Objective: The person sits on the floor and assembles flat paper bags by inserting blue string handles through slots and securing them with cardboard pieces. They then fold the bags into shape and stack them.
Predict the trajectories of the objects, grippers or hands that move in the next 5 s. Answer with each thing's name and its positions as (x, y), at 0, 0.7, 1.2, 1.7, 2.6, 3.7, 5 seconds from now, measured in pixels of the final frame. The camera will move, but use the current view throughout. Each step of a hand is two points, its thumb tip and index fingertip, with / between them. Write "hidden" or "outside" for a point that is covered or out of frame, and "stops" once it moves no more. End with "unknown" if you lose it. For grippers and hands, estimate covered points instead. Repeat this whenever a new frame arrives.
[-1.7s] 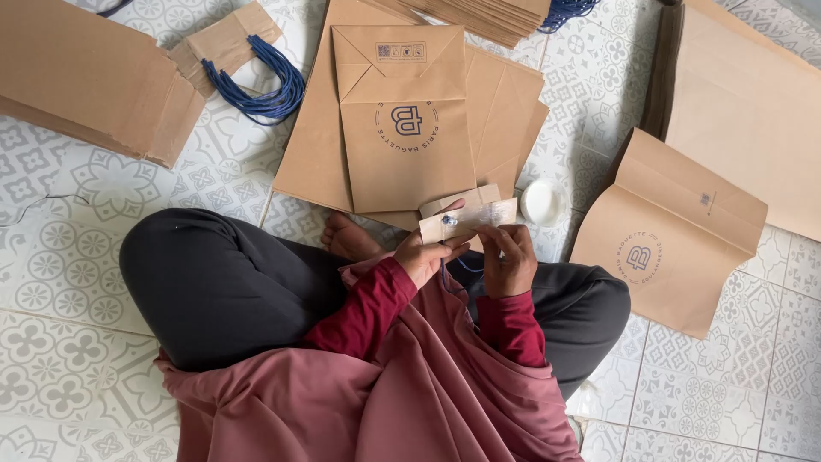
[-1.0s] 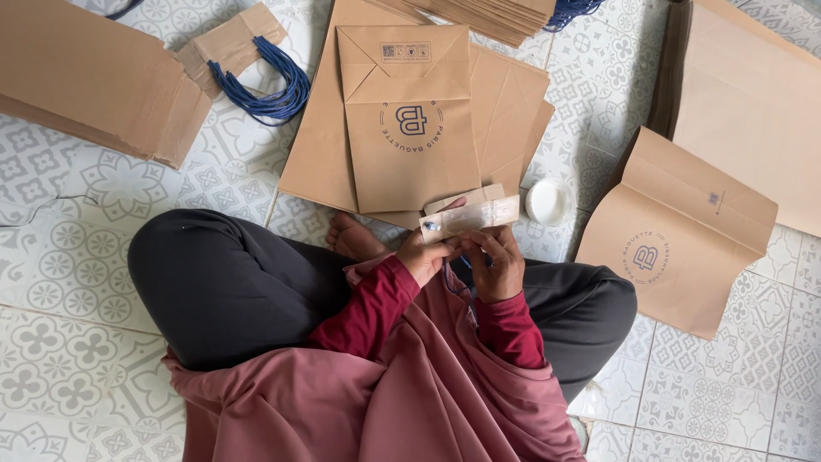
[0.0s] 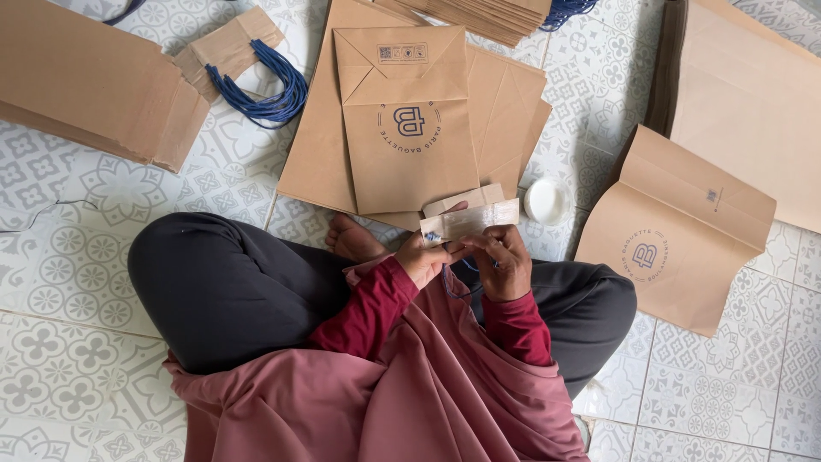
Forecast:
cardboard strip with blue string handle: (470, 222) (471, 222) (462, 219) (458, 217) (455, 215) (403, 171) (478, 183)
cardboard strip with blue string handle: (463, 199) (463, 199) (463, 199) (463, 199) hidden (462, 196) (490, 120)
thin glue applicator stick: (457, 243) (490, 227) (522, 221) (558, 213) stops
left hand: (456, 258)/(464, 202) (455, 262)/(466, 206) (454, 255)/(458, 206) (451, 254)/(455, 209) (450, 256)/(453, 213) (409, 216)/(397, 170) (457, 244)/(462, 216)
right hand: (473, 239)/(465, 239) (507, 232)/(504, 231) (531, 225)/(528, 222) (485, 214)/(469, 205) (487, 188)/(465, 195) (492, 221)/(494, 216) (475, 234)/(478, 238)

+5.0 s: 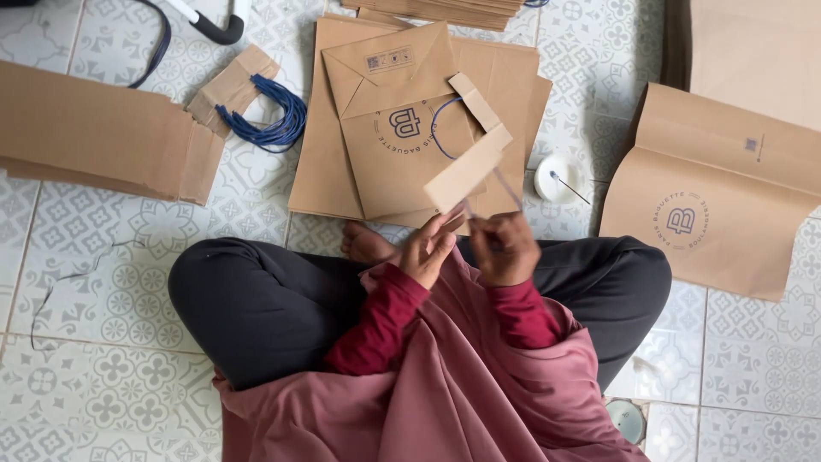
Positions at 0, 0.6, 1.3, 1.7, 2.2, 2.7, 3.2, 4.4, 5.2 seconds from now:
cardboard strip with blue string handle: (467, 172) (456, 175) (449, 218) (427, 221) (433, 198) (431, 201) (433, 202) stops
left hand: (455, 235)/(459, 207) (432, 218)/(444, 216) (403, 196)/(407, 180) (393, 178)/(396, 181) (398, 180)/(401, 182) (407, 191)/(408, 190) (407, 195)/(414, 189) (412, 202)/(416, 191) (396, 228)/(417, 211)
right hand: (472, 223)/(475, 226) (476, 206)/(481, 200) (484, 235)/(490, 230) (464, 233)/(468, 227) (466, 214)/(467, 210) stops

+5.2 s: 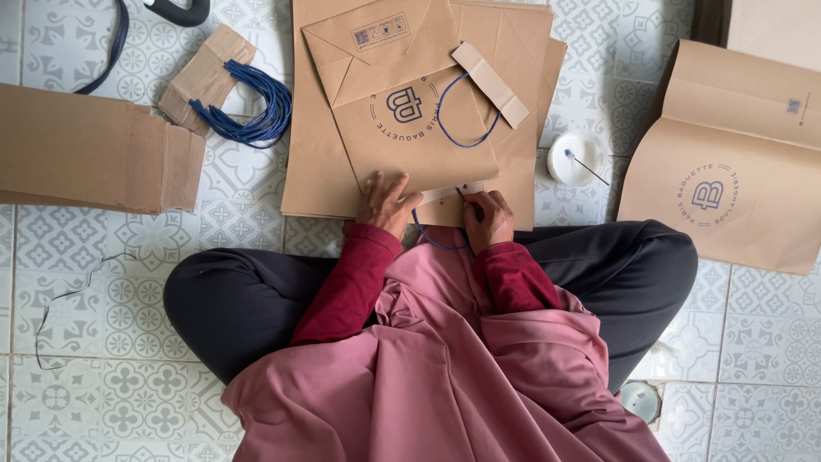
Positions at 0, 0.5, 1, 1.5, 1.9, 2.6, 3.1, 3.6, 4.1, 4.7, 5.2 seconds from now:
cardboard strip with blue string handle: (490, 85) (490, 85) (490, 85) (490, 85) (490, 85) (490, 85) (490, 85) (452, 158) (446, 152) (443, 168) (440, 173)
thin glue applicator stick: (588, 168) (588, 168) (588, 168) (588, 168) (588, 168) (588, 168) (588, 168) (588, 168) (573, 167) (559, 182) (561, 171)
left hand: (396, 221)/(417, 201) (404, 213)/(408, 207) (405, 215)/(412, 204) (405, 218)/(413, 206) (419, 198)/(429, 172) (443, 186)/(440, 160) (457, 197)/(449, 162) (441, 183)/(437, 163) (423, 170)/(423, 163) (429, 183)/(426, 181) (434, 195)/(432, 187)
right hand: (468, 203)/(466, 199) (469, 204)/(466, 199) (467, 204)/(465, 199) (468, 204)/(464, 199) (468, 204)/(466, 199) (433, 210)/(432, 177) (474, 152)/(473, 123) (496, 216)/(490, 217) (581, 177)/(582, 174) (565, 187)/(562, 183) (567, 183)/(565, 180)

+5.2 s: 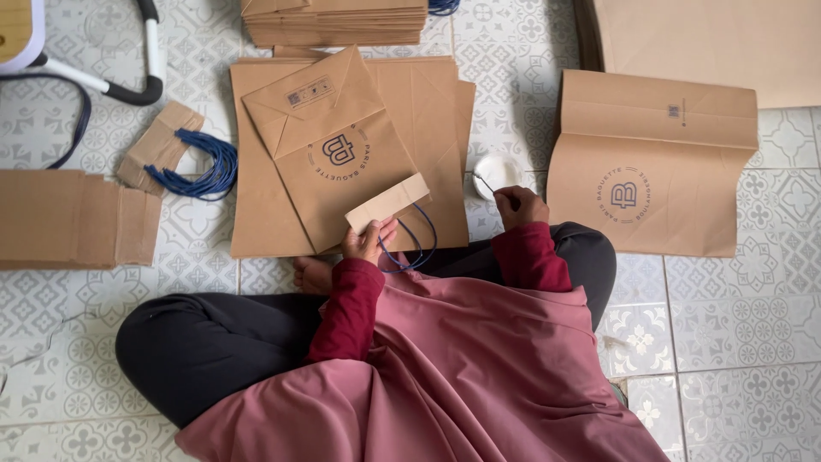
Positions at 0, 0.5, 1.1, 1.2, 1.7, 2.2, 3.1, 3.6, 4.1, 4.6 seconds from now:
thin glue applicator stick: (490, 187) (435, 200) (441, 205) (432, 210) (437, 208) (432, 205) (429, 204) (421, 211) (414, 223) (421, 217)
right hand: (499, 197)/(497, 195) (441, 207)/(440, 203) (450, 211)/(448, 210) (438, 216)/(438, 213) (442, 213)/(441, 211) (434, 211)/(434, 209) (434, 209)/(434, 206) (427, 217)/(426, 213) (418, 231)/(417, 226) (427, 226)/(428, 224)

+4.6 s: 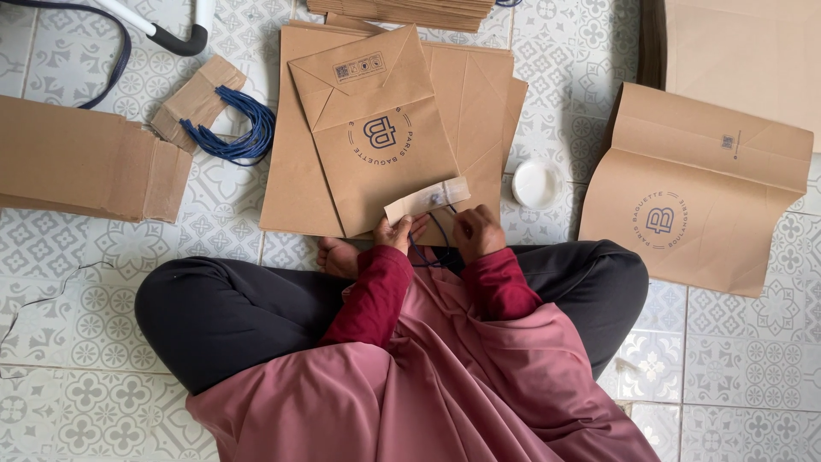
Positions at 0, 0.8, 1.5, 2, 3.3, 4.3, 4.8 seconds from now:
thin glue applicator stick: (450, 212) (471, 198) (451, 206) (443, 206) (433, 218) (435, 219) (441, 214)
left hand: (413, 214)/(408, 207) (413, 214)/(408, 207) (415, 213)/(412, 208) (415, 215)/(411, 208) (417, 217)/(404, 205) (414, 222)/(401, 192) (413, 218)/(401, 200)
right hand: (455, 222)/(456, 220) (475, 205)/(476, 204) (455, 213)/(453, 209) (451, 214)/(448, 213) (437, 224)/(437, 218) (442, 226)/(436, 220) (446, 221)/(443, 215)

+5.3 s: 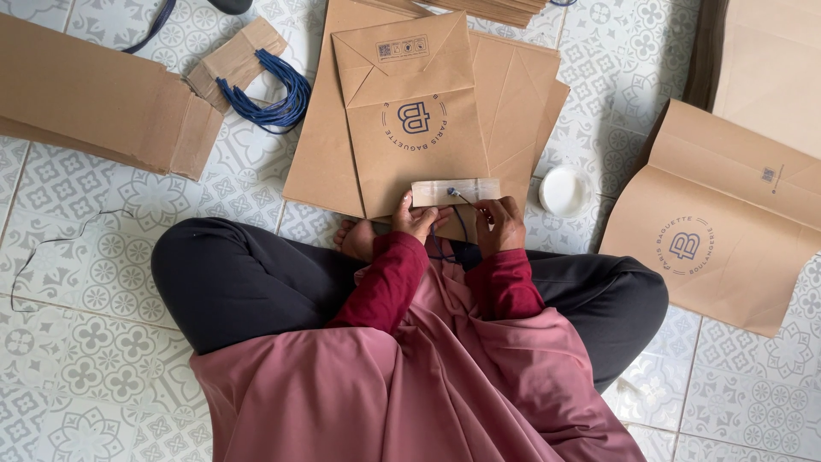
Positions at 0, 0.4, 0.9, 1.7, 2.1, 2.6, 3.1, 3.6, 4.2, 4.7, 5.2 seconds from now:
cardboard strip with blue string handle: (455, 193) (458, 193) (461, 197) (461, 193) (459, 193) (458, 192) (459, 193) (469, 185) (486, 186) stops
thin glue applicator stick: (471, 205) (447, 209) (444, 212) (489, 210) (470, 209) (468, 209) (473, 209) (532, 202) (557, 219) stops
left hand: (437, 209)/(410, 191) (438, 208)/(417, 190) (447, 210)/(437, 192) (441, 211)/(419, 190) (440, 211)/(417, 191) (437, 209)/(415, 189) (439, 210)/(416, 190) (450, 209)/(432, 167) (455, 195)/(446, 155) (459, 209)/(437, 159) (452, 212)/(432, 159)
right hand: (478, 212)/(476, 206) (456, 216)/(449, 211) (452, 214)/(448, 211) (500, 213)/(496, 210) (482, 215)/(476, 211) (477, 216)/(473, 211) (481, 214)/(479, 209) (544, 200)/(556, 185) (439, 213)/(442, 177) (422, 234)/(426, 201) (465, 220)/(477, 189)

